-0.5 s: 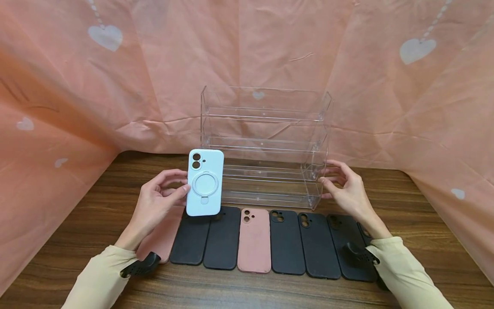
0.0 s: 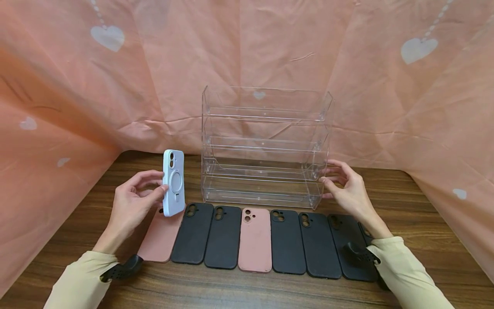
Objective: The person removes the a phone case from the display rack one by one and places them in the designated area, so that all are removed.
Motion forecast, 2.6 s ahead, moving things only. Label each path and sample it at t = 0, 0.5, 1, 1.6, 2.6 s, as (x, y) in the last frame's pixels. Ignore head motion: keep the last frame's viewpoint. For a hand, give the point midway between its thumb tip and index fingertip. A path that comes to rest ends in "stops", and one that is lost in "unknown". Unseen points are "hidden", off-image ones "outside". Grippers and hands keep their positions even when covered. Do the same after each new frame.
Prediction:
light blue phone case with ring stand: (174, 183) (160, 186) (136, 199) (127, 215) (128, 225)
left hand: (170, 181) (154, 182) (129, 191) (123, 204) (121, 218)

